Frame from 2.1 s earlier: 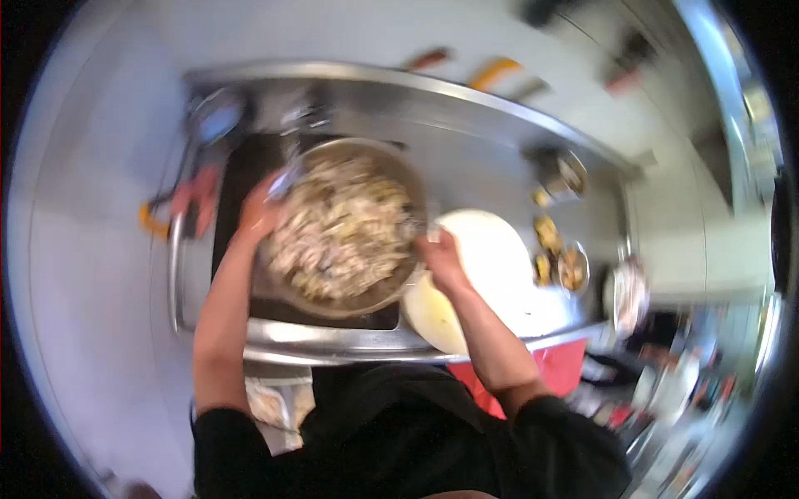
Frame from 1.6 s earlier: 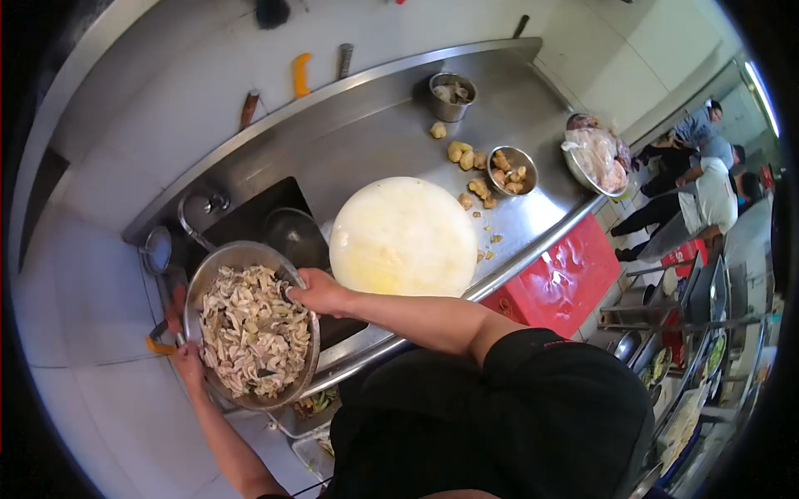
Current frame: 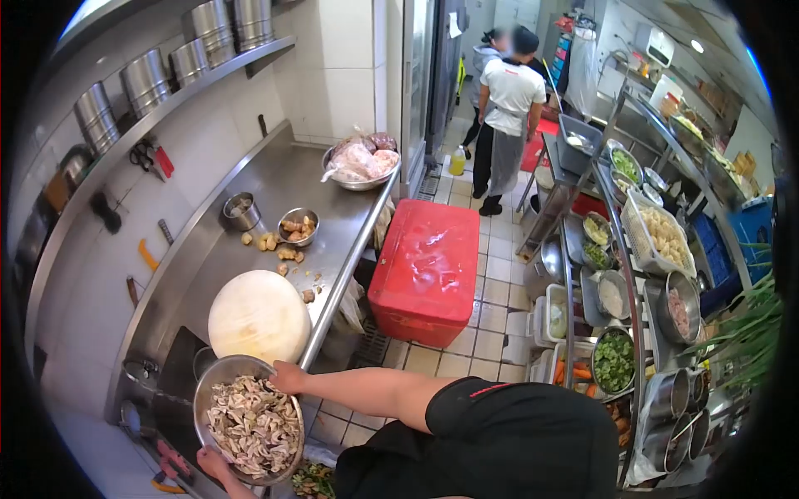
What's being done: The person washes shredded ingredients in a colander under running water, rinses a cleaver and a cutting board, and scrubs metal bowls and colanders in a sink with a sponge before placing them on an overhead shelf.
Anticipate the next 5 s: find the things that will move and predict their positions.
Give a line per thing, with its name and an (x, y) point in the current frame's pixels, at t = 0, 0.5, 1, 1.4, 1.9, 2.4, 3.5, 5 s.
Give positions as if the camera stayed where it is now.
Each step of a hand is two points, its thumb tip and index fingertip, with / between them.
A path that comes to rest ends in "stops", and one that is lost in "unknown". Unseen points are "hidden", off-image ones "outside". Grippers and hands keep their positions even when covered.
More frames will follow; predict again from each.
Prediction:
steel colander of shredded ingredients: (248, 420) (253, 418) (256, 417) (256, 425) (256, 424) (256, 424) (259, 426) (530, 353)
left hand: (205, 440)/(208, 445) (209, 445)/(208, 444) (207, 451)/(206, 450) (211, 452)/(214, 454) (211, 451)/(214, 454) (210, 449)/(213, 452) (212, 446)/(216, 452) (475, 353)/(472, 356)
right hand: (269, 374)/(276, 367) (272, 371)/(280, 363) (271, 374)/(279, 363) (273, 378)/(280, 372) (273, 378)/(279, 372) (274, 378)/(281, 372) (283, 390)/(291, 391) (581, 348)/(578, 342)

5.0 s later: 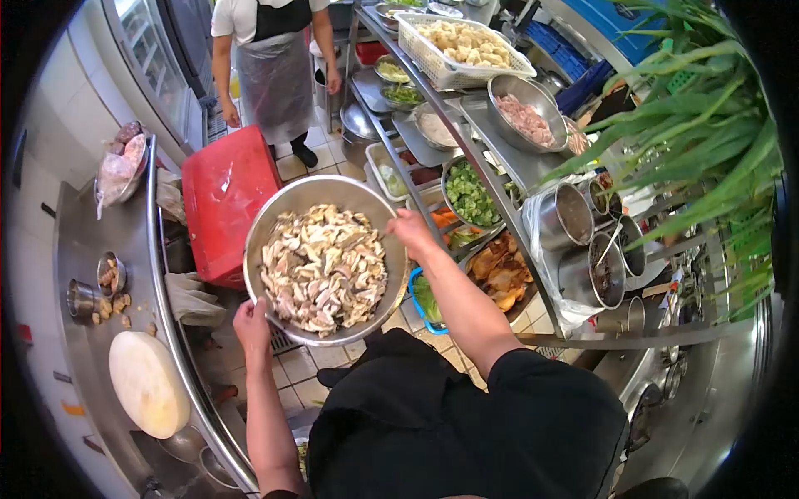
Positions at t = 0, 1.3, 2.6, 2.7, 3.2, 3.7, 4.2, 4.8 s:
steel colander of shredded ingredients: (326, 259) (356, 162) (188, 98) stops
left hand: (260, 297)/(263, 300) (300, 185)/(304, 190) (305, 479)/(306, 477) (321, 477)/(323, 475) (340, 497)/(342, 494) outside outside outside
right hand: (387, 223)/(382, 217) (410, 133)/(411, 134) (404, 294)/(403, 299) (391, 293)/(390, 299) (311, 279)/(312, 279) (349, 267)/(350, 268) (144, 321)/(138, 316) (140, 366)/(134, 360)

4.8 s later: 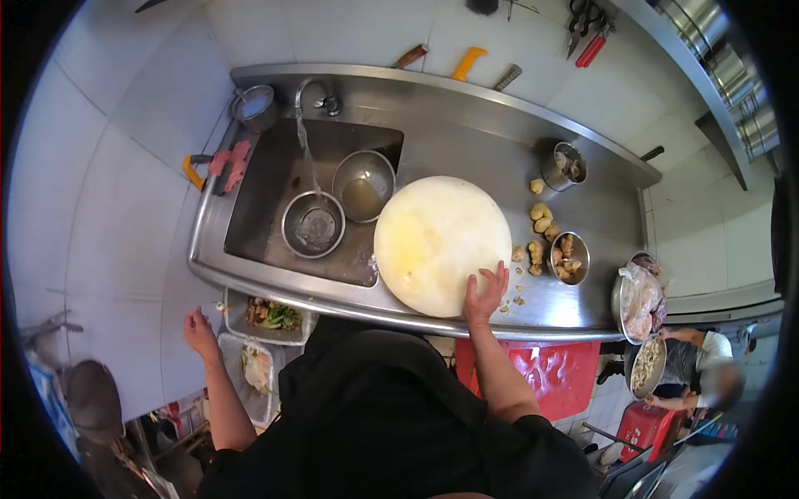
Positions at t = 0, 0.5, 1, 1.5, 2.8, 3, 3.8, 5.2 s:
round white cutting board: (443, 246) (424, 195) (403, 153) (405, 154) (402, 151) (405, 155) (411, 162) hidden
curved steel faucet spout: (303, 87) (307, 85) (350, 82) stops
left hand: (196, 306)/(201, 309) (293, 86)/(283, 78) (344, 66)/(328, 71) (342, 139)/(343, 135) (344, 142)/(344, 138) (345, 141)/(345, 137) (365, 153)/(360, 147) (350, 207)/(347, 193)
right hand: (474, 275)/(484, 269) (455, 217)/(463, 213) (430, 172)/(439, 166) (398, 137)/(410, 118) (401, 161)/(401, 145) (443, 150)/(456, 131) (394, 117)/(394, 109) (293, 195)/(297, 191)

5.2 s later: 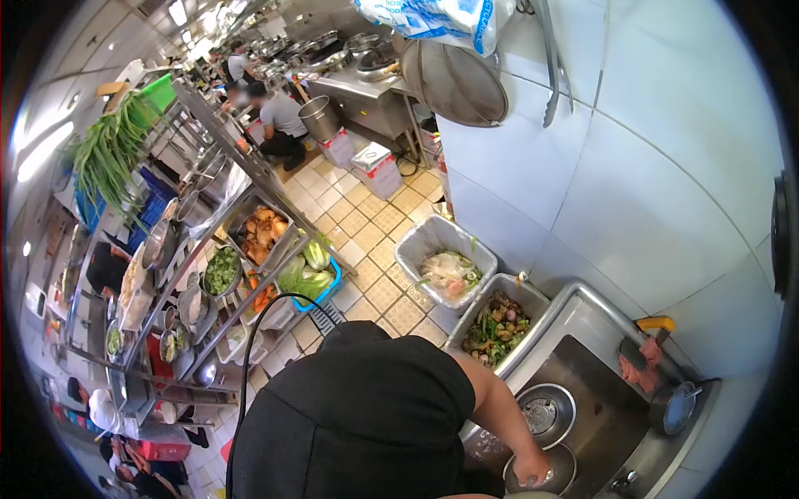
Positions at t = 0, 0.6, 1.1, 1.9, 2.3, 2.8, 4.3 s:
left hand: (518, 484)/(532, 484) outside outside/(557, 498) (554, 493)/outside (562, 492)/outside outside outside
right hand: (566, 446)/(570, 444) outside outside outside outside outside outside

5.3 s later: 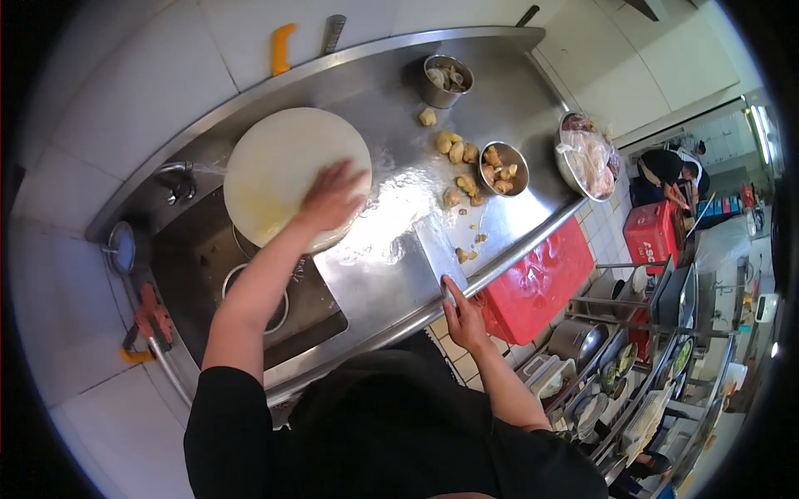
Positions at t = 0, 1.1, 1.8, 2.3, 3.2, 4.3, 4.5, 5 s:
round white cutting board: (297, 178) (337, 213) stops
cleaver with wooden handle: (441, 256) (359, 219) (353, 208) stops
curved steel faucet spout: (170, 167) (164, 132) (172, 123) (164, 139) stops
small brown ginger chunk: (463, 254) (463, 254) (463, 254) (463, 254) (463, 208) (457, 192) (457, 192) (449, 241)
knobby ginger piece: (451, 197) (451, 197) (451, 197) (451, 197) (454, 197) (442, 172) stops
long knobby ginger piece: (468, 186) (468, 186) (468, 186) (468, 186) (471, 186) (453, 161) stops
left hand: (360, 194)/(359, 165) (190, 161)/(187, 142) (192, 123)/(181, 121) (184, 134)/(167, 135) stops
right hand: (447, 299)/(449, 274) (382, 263)/(371, 237) (380, 253)/(369, 228) (480, 295)/(491, 278) (460, 212)/(475, 196) (437, 243)/(440, 225) (457, 203)/(472, 187) (449, 234)/(458, 231)

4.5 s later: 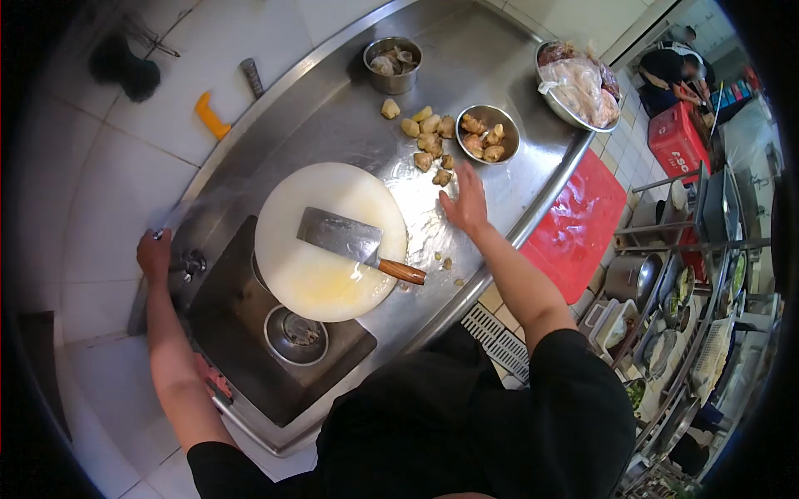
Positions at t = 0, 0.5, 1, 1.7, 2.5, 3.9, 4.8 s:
curved steel faucet spout: (156, 236) (155, 236) (157, 234) (168, 246) stops
small brown ginger chunk: (442, 178) (452, 231) (528, 275) (534, 425) (558, 409) hidden hidden
left hand: (164, 226)/(155, 234) (164, 228)/(154, 232) (167, 226)/(154, 226) (204, 209)/(179, 204) (259, 315)/(240, 305) (279, 365)/(272, 359) (474, 280)/(469, 269)
right hand: (445, 191)/(456, 168) (449, 224)/(458, 218) (541, 260)/(530, 255) (542, 417)/(538, 413) (567, 410)/(568, 406) (571, 363)/(567, 366) (549, 137)/(565, 125)

